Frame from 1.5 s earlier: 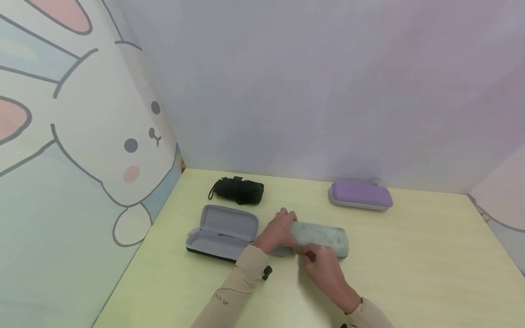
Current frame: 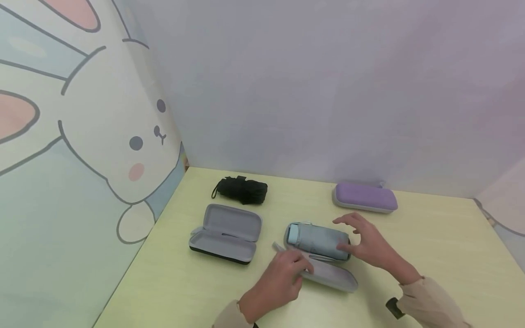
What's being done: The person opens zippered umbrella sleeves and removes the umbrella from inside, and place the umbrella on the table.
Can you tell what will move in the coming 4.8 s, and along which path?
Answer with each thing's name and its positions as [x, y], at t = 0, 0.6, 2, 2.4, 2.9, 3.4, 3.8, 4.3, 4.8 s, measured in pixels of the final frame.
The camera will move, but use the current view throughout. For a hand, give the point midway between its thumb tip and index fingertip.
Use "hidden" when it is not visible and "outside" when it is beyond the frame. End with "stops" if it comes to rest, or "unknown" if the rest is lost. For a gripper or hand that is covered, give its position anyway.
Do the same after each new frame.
pale green zippered case with gray lining: [320, 261] [319, 262] [320, 262] [319, 263] [318, 261] [316, 262] [313, 263] [310, 264] [308, 264]
light blue folded umbrella: [318, 241] [319, 241] [320, 239] [321, 239] [321, 235] [320, 208] [312, 202] [308, 201] [301, 201]
left hand: [306, 279] [304, 286] [305, 285] [304, 287] [302, 287] [299, 289] [298, 290] [295, 290] [294, 292]
right hand: [338, 238] [339, 247] [339, 247] [341, 246] [345, 242] [342, 215] [331, 206] [324, 205] [317, 207]

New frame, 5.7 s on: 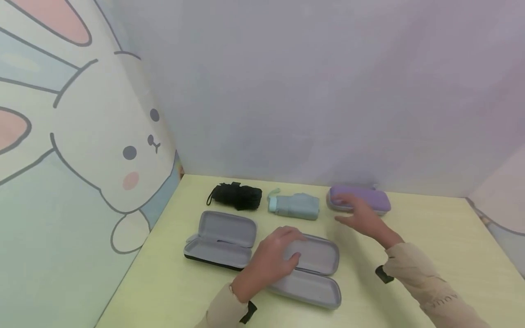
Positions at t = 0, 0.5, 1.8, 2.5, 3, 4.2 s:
left hand: [304, 252] [316, 232] [336, 196] [349, 199] [346, 202] [348, 205]
right hand: [337, 210] [370, 206] [402, 200] [386, 192] stops

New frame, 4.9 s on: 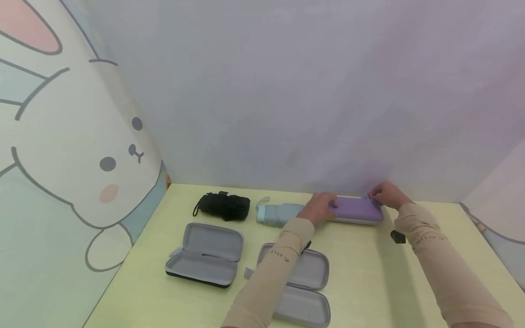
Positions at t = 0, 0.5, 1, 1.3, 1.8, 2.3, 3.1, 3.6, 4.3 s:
right hand: [375, 199] [376, 200] [384, 202] [384, 203] [386, 205] [388, 209] [391, 213] [393, 217] [394, 222]

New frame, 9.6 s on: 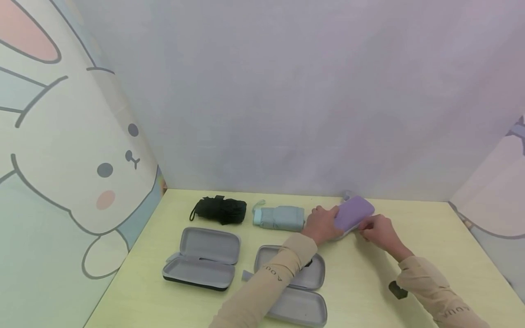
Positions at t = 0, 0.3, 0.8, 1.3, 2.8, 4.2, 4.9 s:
left hand: [343, 224] [345, 224] [346, 225] [347, 227] [349, 235] [353, 232] [353, 232]
right hand: [366, 235] [364, 236] [362, 237] [363, 239] [364, 245] [366, 248] [367, 252]

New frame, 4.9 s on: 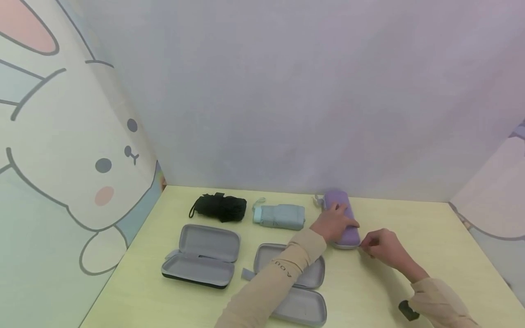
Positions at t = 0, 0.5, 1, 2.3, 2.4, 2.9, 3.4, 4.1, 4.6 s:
left hand: [354, 231] [356, 228] [356, 229] [346, 217] [343, 215] [338, 214] [334, 215] [334, 219] [335, 222]
right hand: [367, 252] [368, 254] [368, 258] [365, 262] [365, 261] [373, 259] [375, 259] [374, 258] [371, 255]

